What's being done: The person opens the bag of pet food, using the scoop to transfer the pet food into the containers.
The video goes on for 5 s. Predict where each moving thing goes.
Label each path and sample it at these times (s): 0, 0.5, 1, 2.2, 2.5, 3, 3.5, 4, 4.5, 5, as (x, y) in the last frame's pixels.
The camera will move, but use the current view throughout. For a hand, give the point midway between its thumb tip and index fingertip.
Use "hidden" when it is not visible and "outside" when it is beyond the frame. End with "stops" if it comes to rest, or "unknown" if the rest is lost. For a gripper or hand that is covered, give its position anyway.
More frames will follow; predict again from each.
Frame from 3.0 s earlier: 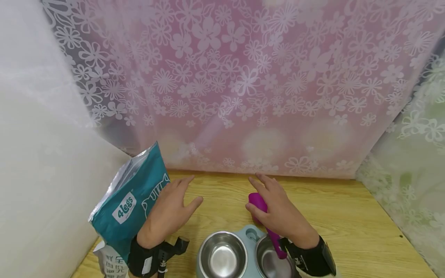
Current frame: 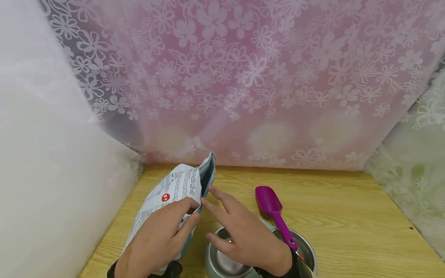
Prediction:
teal and white pet food bag: (174, 202) (174, 203) (176, 203) (180, 204) (181, 204) (182, 204) (182, 205) (180, 207) (183, 206) (184, 207)
left hand: (204, 213) (196, 215) (198, 214) (190, 211) (192, 211) (190, 213) (183, 209) (169, 204) (176, 207) (181, 210)
right hand: (207, 217) (205, 220) (204, 221) (212, 223) (209, 225) (194, 234) (196, 237) (198, 239) (199, 240) (202, 239)

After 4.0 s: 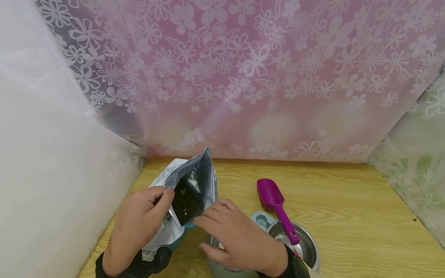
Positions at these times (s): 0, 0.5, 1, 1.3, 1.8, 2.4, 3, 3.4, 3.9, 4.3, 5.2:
left hand: (169, 200) (176, 203) (181, 205) (174, 205) (174, 204) (175, 205) (179, 206) (180, 207) (178, 207) (181, 209) (184, 209)
right hand: (199, 235) (200, 236) (203, 235) (205, 232) (206, 227) (208, 223) (211, 224) (212, 225) (211, 225) (210, 220) (213, 232)

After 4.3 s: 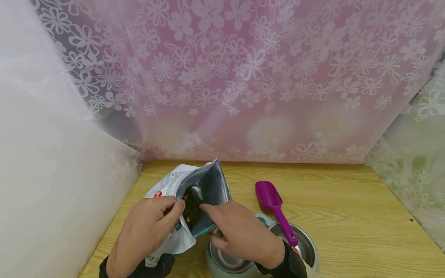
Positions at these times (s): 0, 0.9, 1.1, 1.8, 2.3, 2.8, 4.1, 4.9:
magenta plastic scoop: (275, 209) (275, 209) (275, 209) (275, 209) (274, 208) (274, 208) (270, 193) (206, 206)
right hand: (208, 222) (211, 234) (214, 234) (209, 228) (277, 223) (288, 234) (318, 181) (215, 215)

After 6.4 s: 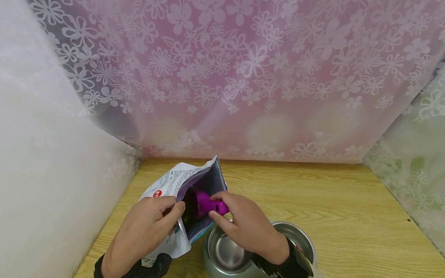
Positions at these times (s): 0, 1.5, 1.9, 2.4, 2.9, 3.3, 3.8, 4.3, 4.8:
teal and white pet food bag: (184, 207) (181, 205) (177, 206) (174, 206) (171, 206) stops
magenta plastic scoop: (205, 204) (198, 201) (198, 198) (200, 197) (209, 194) (213, 193) (216, 190) (220, 188) (225, 182)
scoopful of brown kibble: hidden hidden hidden hidden (171, 202) (172, 200) (174, 198) (176, 196) (176, 188)
left hand: (182, 212) (177, 210) (168, 205) (162, 203) stops
right hand: (212, 205) (213, 197) (218, 194) (224, 192) (241, 185) (247, 182) (254, 178) (260, 175) (268, 172)

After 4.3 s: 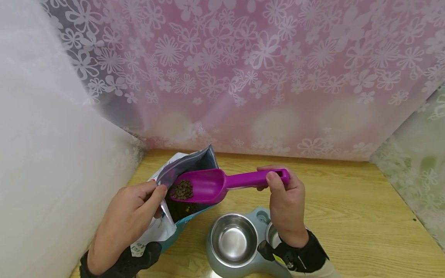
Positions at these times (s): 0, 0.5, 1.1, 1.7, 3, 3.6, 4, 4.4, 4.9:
magenta plastic scoop: (227, 183) (233, 177) (225, 178) (238, 178) (289, 211) (284, 218) (281, 217) (280, 218) (273, 222)
scoopful of brown kibble: (182, 190) (182, 182) (176, 180) (182, 183) (243, 222) (242, 230) (238, 233) (230, 237) (226, 244)
right hand: (269, 171) (277, 169) (268, 171) (287, 167) (331, 193) (319, 199) (315, 200) (310, 200) (298, 209)

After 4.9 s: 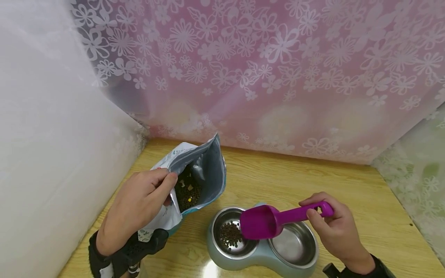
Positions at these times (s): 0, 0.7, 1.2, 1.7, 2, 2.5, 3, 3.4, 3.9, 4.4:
teal and white pet food bag: (183, 189) (183, 190) (184, 190) (192, 188) stops
magenta plastic scoop: (281, 219) (308, 192) (259, 191) (219, 199) (221, 197) (216, 197) (213, 200) stops
left hand: (174, 184) (177, 185) (182, 188) (190, 193) stops
right hand: (307, 208) (363, 185) (313, 187) (234, 199) (232, 197) (225, 200) (220, 204) (217, 206) (222, 199) (225, 196)

